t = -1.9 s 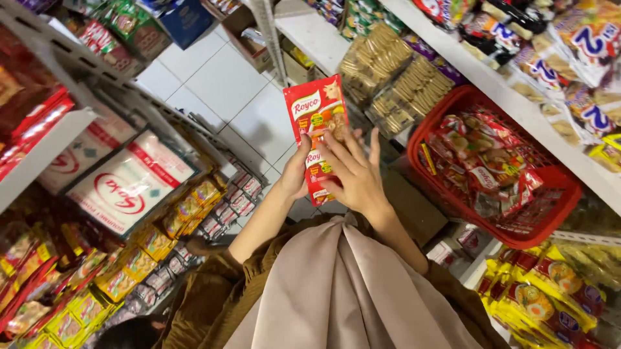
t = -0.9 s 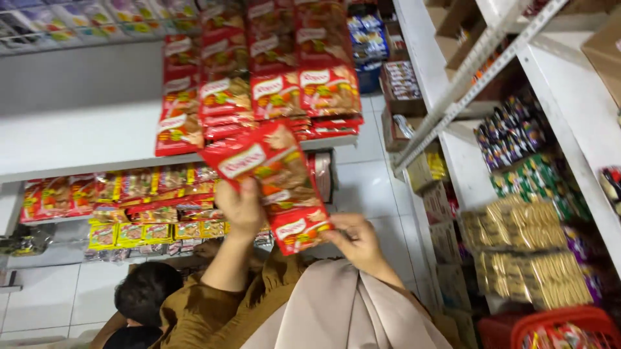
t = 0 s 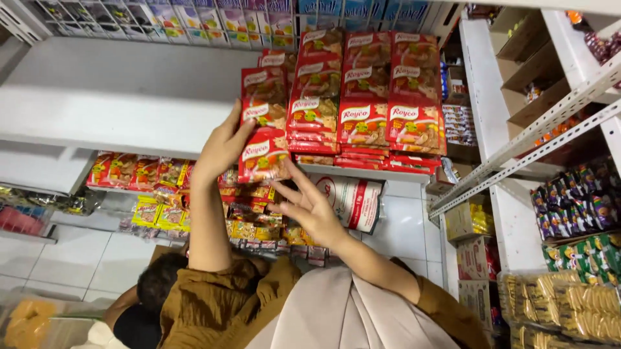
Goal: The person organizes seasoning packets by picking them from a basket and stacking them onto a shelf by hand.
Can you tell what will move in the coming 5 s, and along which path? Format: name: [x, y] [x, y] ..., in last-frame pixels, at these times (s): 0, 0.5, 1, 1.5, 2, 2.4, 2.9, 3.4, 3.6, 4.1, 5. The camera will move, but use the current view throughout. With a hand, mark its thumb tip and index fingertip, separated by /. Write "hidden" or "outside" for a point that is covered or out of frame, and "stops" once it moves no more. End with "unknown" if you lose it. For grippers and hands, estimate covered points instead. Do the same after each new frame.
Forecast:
red Royco seasoning sachet strip: [264, 126] [289, 117] [306, 116] stops
left hand: [251, 120]/[238, 100] [259, 110]/[265, 106] [263, 127]/[270, 110] outside outside outside outside outside outside outside outside
right hand: [283, 203]/[286, 159] [295, 203]/[293, 174] [318, 220]/[312, 202] outside/[510, 336] outside outside outside outside outside outside outside

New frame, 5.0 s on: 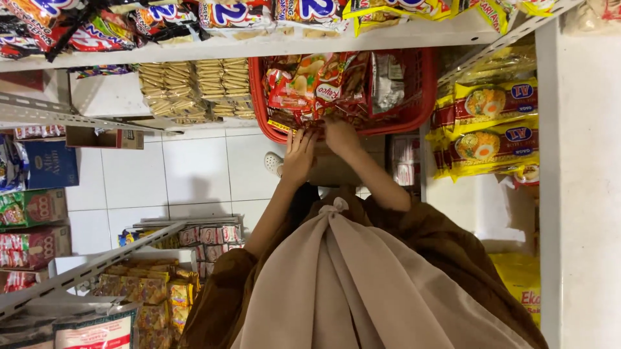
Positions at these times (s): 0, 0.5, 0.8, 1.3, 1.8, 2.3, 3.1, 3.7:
red Royco seasoning sachet strip: hidden hidden [335, 100] [314, 150] [324, 155] [282, 181] outside outside
left hand: [313, 157]/[315, 132] [315, 154]/[318, 129] [309, 157]/[309, 140] [305, 136]/[329, 125] [316, 168]/[337, 167] [260, 192]/[292, 176] outside outside
right hand: [325, 125]/[323, 116] [332, 113]/[333, 111] [331, 116]/[332, 114] [310, 198]/[309, 189] [312, 181]/[312, 149] [285, 217]/[272, 208] outside outside

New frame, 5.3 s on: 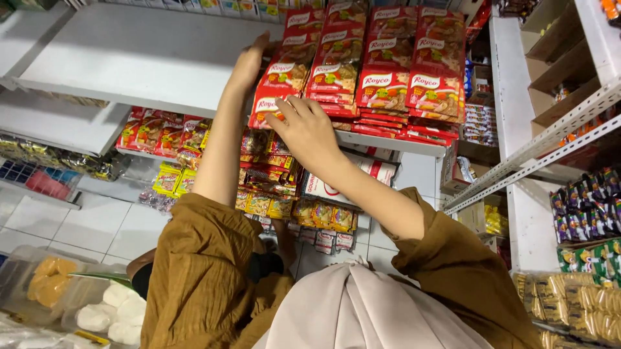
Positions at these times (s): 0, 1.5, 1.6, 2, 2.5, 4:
right hand: [284, 124]/[274, 111] [400, 258]/[403, 243] [416, 280]/[419, 267] outside/[477, 337] outside outside

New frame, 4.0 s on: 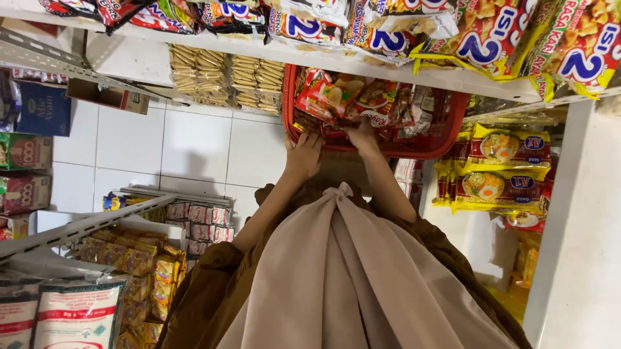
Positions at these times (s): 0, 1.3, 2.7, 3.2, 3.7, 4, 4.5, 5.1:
red Royco seasoning sachet strip: hidden [365, 189] outside outside outside outside hidden hidden
left hand: [320, 154]/[322, 137] [343, 181]/[366, 175] outside unknown
right hand: [344, 128]/[353, 120] [367, 195]/[385, 165] outside outside outside outside [163, 348]/[159, 336] [357, 270]/[354, 259]

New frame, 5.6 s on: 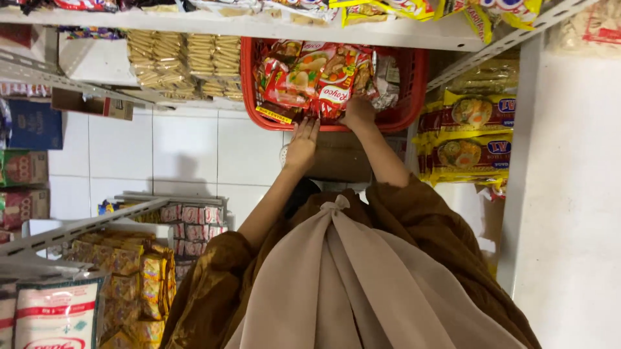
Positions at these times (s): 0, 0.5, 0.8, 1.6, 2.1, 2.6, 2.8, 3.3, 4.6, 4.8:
red Royco seasoning sachet strip: hidden hidden [346, 104] [356, 157] [349, 175] [265, 222] [185, 258] outside outside outside
left hand: [311, 145]/[317, 119] [312, 144]/[316, 117] [322, 141]/[320, 116] [340, 163]/[366, 153] [326, 174]/[357, 158] [264, 236]/[285, 184] [207, 256]/[210, 202] outside outside outside
right hand: [343, 119]/[351, 106] [342, 114]/[350, 113] [351, 112]/[359, 112] [365, 184]/[366, 167] [369, 198]/[374, 182] [275, 173]/[266, 129] [215, 287]/[183, 252] [148, 324]/[129, 314] outside outside

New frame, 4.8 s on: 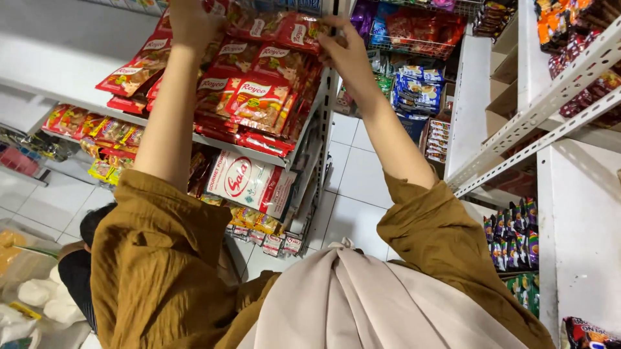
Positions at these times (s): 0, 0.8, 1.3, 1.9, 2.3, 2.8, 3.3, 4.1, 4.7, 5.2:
red Royco seasoning sachet strip: [267, 26] [334, 85] hidden hidden hidden hidden hidden hidden hidden hidden
left hand: [229, 18]/outside [324, 186]/[331, 165] outside outside outside outside outside outside outside outside
right hand: [321, 41]/[323, 24] [398, 143]/[402, 124] outside outside outside outside outside outside outside outside

